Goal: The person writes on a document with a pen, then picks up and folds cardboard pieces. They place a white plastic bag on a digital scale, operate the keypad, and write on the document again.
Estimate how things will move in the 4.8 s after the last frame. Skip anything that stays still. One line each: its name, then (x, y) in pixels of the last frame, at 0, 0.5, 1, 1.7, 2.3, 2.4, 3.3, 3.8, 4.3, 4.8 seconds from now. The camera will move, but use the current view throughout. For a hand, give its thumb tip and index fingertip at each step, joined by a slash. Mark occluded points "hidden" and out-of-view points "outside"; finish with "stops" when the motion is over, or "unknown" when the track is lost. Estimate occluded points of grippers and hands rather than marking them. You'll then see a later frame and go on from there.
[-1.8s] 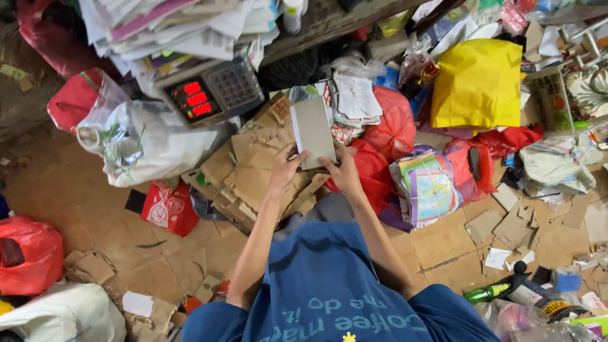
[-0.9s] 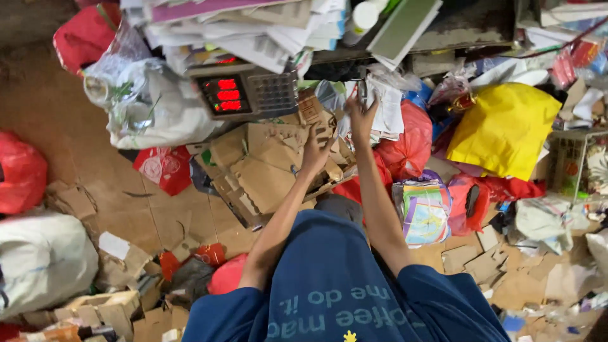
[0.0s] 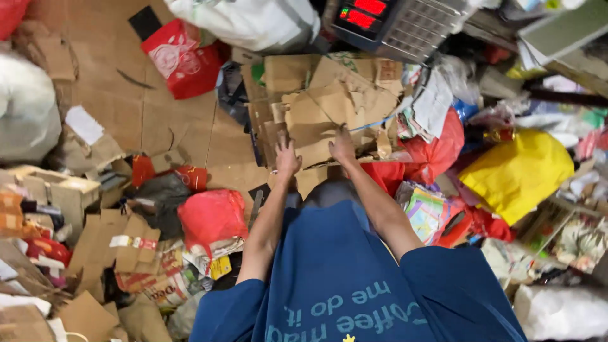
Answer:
tied bundle of flattened cardboard: (323, 112) (306, 126) (325, 147) (354, 178) (306, 292) (297, 321) outside outside outside outside
left hand: (301, 156)/(291, 137) (285, 165)/(267, 156) (308, 186)/(299, 181) (331, 216)/(325, 213) (285, 328)/(255, 330) (281, 341)/outside outside outside outside (239, 326)/outside
right hand: (327, 142)/(341, 123) (320, 142)/(323, 135) (334, 155)/(343, 159) (351, 184)/(361, 186) (316, 277)/(340, 273) (305, 299)/(330, 295) (261, 335)/(284, 331) (229, 338)/(245, 330) outside (247, 328)/(224, 332)

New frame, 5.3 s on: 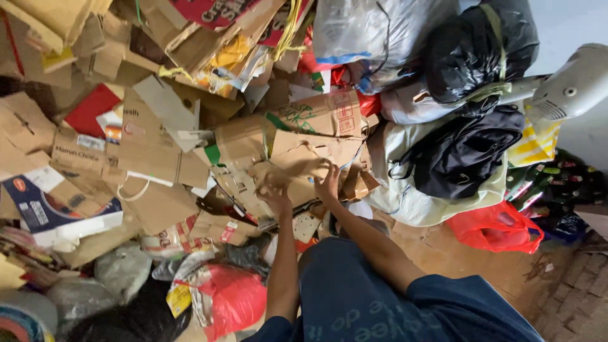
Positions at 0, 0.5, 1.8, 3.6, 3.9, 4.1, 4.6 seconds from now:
tied bundle of flattened cardboard: (290, 157) (315, 166) (322, 120) outside outside outside outside
left hand: (285, 186)/(266, 171) (304, 195)/(284, 178) (301, 140)/(289, 124) outside outside outside outside
right hand: (312, 179)/(326, 159) (340, 190)/(355, 178) (333, 157)/(335, 146) outside unknown

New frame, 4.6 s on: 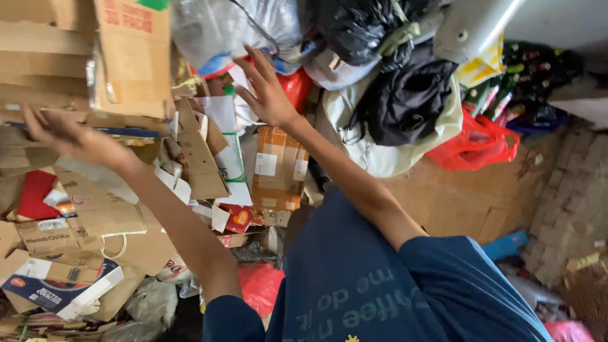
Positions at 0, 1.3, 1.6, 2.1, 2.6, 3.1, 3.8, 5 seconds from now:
left hand: (60, 116)/(31, 113) (318, 80)/(314, 78) outside outside outside (547, 47)/(554, 46) (550, 167)/(553, 168) (476, 340)/(477, 341)
right hand: (237, 90)/(235, 59) (401, 90)/(407, 78) (425, 40)/(433, 33) (496, 4)/(502, 9) (508, 7)/(515, 16) (484, 103)/(489, 117) (504, 176)/(494, 188) (454, 319)/(440, 327)

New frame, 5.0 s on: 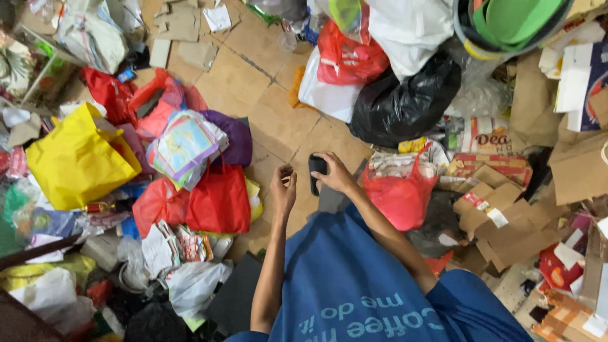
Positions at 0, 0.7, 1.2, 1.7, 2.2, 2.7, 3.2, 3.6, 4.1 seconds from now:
knotted white plastic bag with green contents: hidden hidden outside outside outside outside outside outside (279, 97)
left hand: (293, 172)/(289, 168) outside outside outside outside outside outside (254, 6)/(227, 27) (325, 107)/(320, 138)
right hand: (313, 172)/(315, 153) (301, 7)/outside outside outside outside outside outside outside (276, 92)/(267, 78)

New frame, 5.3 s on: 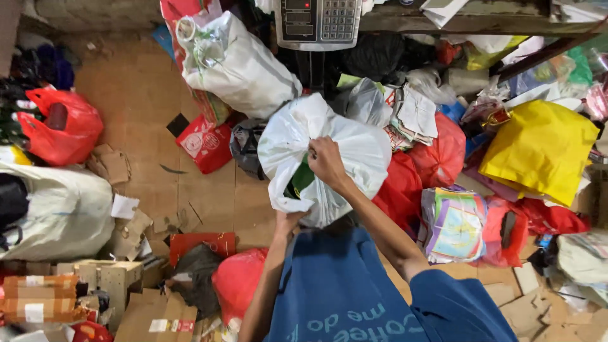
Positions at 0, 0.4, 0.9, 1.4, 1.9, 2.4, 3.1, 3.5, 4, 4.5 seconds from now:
knotted white plastic bag with green contents: (323, 157) (299, 102) (315, 104) (316, 113) (317, 107) (325, 106) (330, 112) (332, 121) (333, 119) (336, 97)
left hand: (310, 213)/(301, 199) (301, 164)/(291, 158) (301, 151)/(290, 148) (310, 143)/(305, 136) (309, 133)/(302, 134) (330, 118)/(327, 128) (318, 120)/(317, 122) (319, 125)/(317, 126) (318, 120)/(317, 120) (314, 107)/(313, 107)
right hand: (312, 155)/(313, 152) (301, 112)/(301, 108) (313, 115)/(313, 113) (327, 141)/(326, 126) (347, 142)/(341, 127) (363, 124)/(369, 99) (348, 126)/(353, 110) (366, 147)/(384, 148) (372, 136)/(380, 136) (372, 89)/(379, 84)

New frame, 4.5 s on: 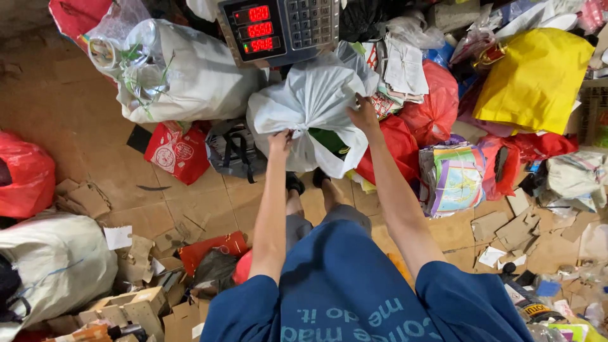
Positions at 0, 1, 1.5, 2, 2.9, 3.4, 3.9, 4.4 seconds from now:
knotted white plastic bag with green contents: (309, 116) (311, 111) (313, 112) (303, 105) (309, 110) (309, 119) (310, 123) (320, 129)
left hand: (287, 128)/(285, 126) (287, 130)/(283, 124) (266, 117)/(268, 112) (324, 142)/(280, 120) (307, 137)/(283, 118) (313, 163)/(292, 137) (317, 174)/(284, 148) (305, 166)/(275, 134)
right hand: (348, 105)/(353, 96) (351, 148)/(354, 139) (311, 107)/(316, 100) (298, 95)/(301, 85) (285, 129)/(290, 98) (299, 156)/(305, 126) (312, 164)/(311, 149) (300, 143)/(310, 133)

